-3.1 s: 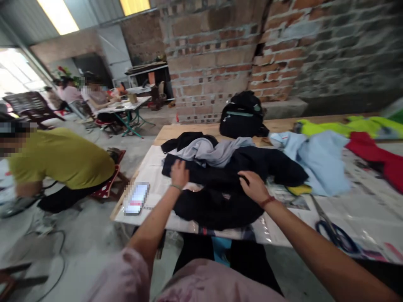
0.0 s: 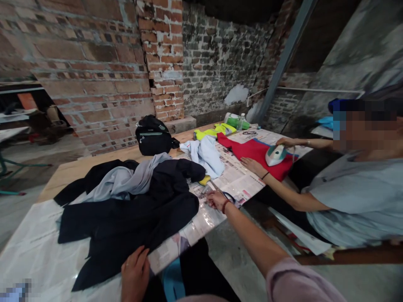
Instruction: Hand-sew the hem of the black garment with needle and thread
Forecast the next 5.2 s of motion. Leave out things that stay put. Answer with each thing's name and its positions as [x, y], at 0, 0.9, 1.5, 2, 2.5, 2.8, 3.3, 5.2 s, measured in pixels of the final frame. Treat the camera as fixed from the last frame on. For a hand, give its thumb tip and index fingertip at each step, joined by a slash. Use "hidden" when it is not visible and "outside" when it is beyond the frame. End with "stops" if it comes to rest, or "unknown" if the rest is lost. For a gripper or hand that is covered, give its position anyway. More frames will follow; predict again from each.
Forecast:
sewing needle with thread: hidden hidden [206, 177] [204, 203] [173, 277] [172, 287] [175, 274] [168, 282]
left hand: [146, 258]/[149, 249] [145, 259]/[149, 250] [146, 258]/[150, 250] [146, 258]/[148, 249] [172, 286]/[175, 283] [170, 292]/[173, 294] [155, 293]/[158, 298] [135, 299]/[139, 300]
right hand: [206, 197]/[208, 195] [205, 181]/[203, 181] [207, 178]/[206, 178] [207, 201]/[207, 203] [176, 275]/[178, 277] [172, 284]/[175, 285] [199, 250]/[195, 238] [262, 240]/[267, 245]

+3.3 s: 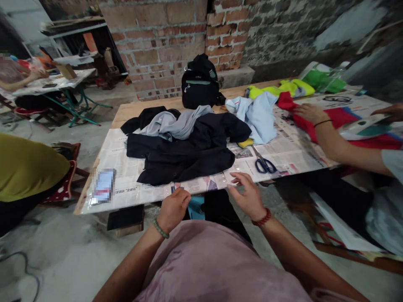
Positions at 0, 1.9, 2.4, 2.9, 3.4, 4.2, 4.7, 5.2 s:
black garment: [190, 154] [190, 154] [190, 154] [190, 154] [184, 151] [184, 155] [193, 159] [194, 166]
sewing needle with thread: [205, 192] [195, 199] [210, 179] [225, 158] hidden hidden hidden hidden
left hand: [189, 197]/[190, 200] [173, 197]/[175, 198] [164, 211]/[168, 213] [177, 179]/[179, 177] [199, 165]/[198, 161] [189, 176]/[190, 176] [168, 169]/[172, 168] [196, 179]/[194, 173]
right hand: [229, 186]/[227, 176] [291, 202]/[296, 209] unknown

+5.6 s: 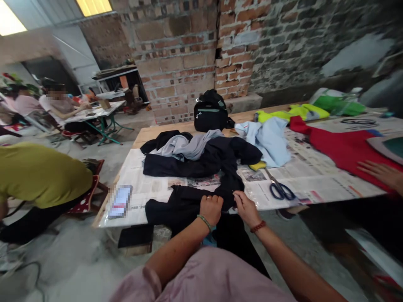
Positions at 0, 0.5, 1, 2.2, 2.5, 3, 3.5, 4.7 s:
black garment: [205, 186] [201, 187] [204, 186] [204, 185] [206, 186] [197, 163] [195, 177] [197, 181]
left hand: [217, 205]/[219, 200] [154, 213]/[163, 207] [166, 184]/[166, 189] [175, 189]/[176, 184] [177, 191]/[177, 186] [158, 147]/[155, 146] [156, 208]/[158, 208] [158, 214]/[157, 213]
right hand: [235, 196]/[232, 194] [233, 201]/[230, 199] [236, 200]/[233, 198] [236, 198]/[233, 196] [236, 195]/[233, 193] [235, 160]/[231, 159] [230, 194]/[226, 193] [249, 198]/[245, 193]

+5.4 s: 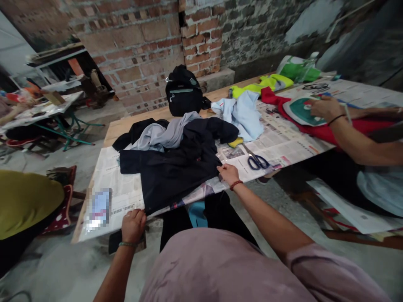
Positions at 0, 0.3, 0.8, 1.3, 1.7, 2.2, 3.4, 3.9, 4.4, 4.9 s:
left hand: [144, 215]/[145, 214] [144, 216]/[145, 215] [139, 220]/[141, 216] [141, 223]/[142, 215] [147, 224]/[150, 225] [147, 222]/[150, 223] [144, 219]/[146, 211] [147, 217]/[150, 211] [193, 196]/[193, 188] [197, 187]/[201, 184]
right hand: [217, 167]/[219, 173] [218, 172]/[221, 178] [217, 174]/[221, 180] [217, 176]/[221, 182] [216, 175]/[220, 182] [217, 175]/[221, 181] [217, 171]/[219, 176] stops

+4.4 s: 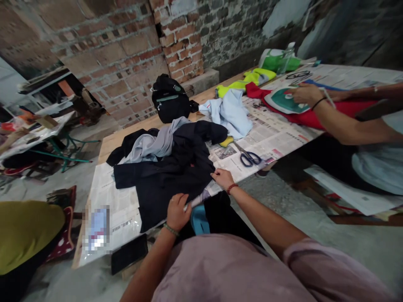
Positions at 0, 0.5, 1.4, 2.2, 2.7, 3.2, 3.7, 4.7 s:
sewing needle with thread: hidden hidden [211, 173] [195, 181] [196, 182] [198, 177] stops
left hand: [188, 204]/[188, 195] [192, 194]/[197, 190] [187, 196]/[190, 194] [186, 191]/[184, 200] [186, 192]/[190, 195] [169, 207]/[172, 194] [135, 211]/[141, 198] [190, 191]/[191, 190]
right hand: [212, 174]/[214, 177] [212, 173]/[213, 176] [210, 173]/[205, 172] [197, 191]/[193, 188] [196, 190]/[195, 191] [198, 183]/[198, 186] stops

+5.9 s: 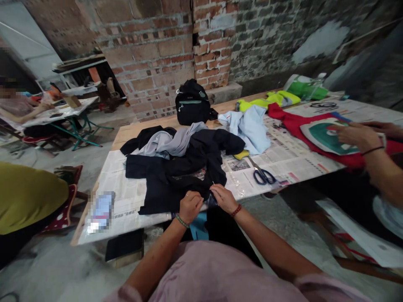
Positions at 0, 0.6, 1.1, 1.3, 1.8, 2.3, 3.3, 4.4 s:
sewing needle with thread: [213, 184] [213, 185] [212, 189] [211, 189] [213, 197] [205, 200] stops
right hand: [214, 191]/[209, 190] [214, 192]/[209, 192] [212, 195]/[209, 196] [211, 195]/[208, 196] [218, 197]/[215, 187] [208, 203]/[204, 201] [207, 202]/[203, 203] [205, 201]/[202, 202]

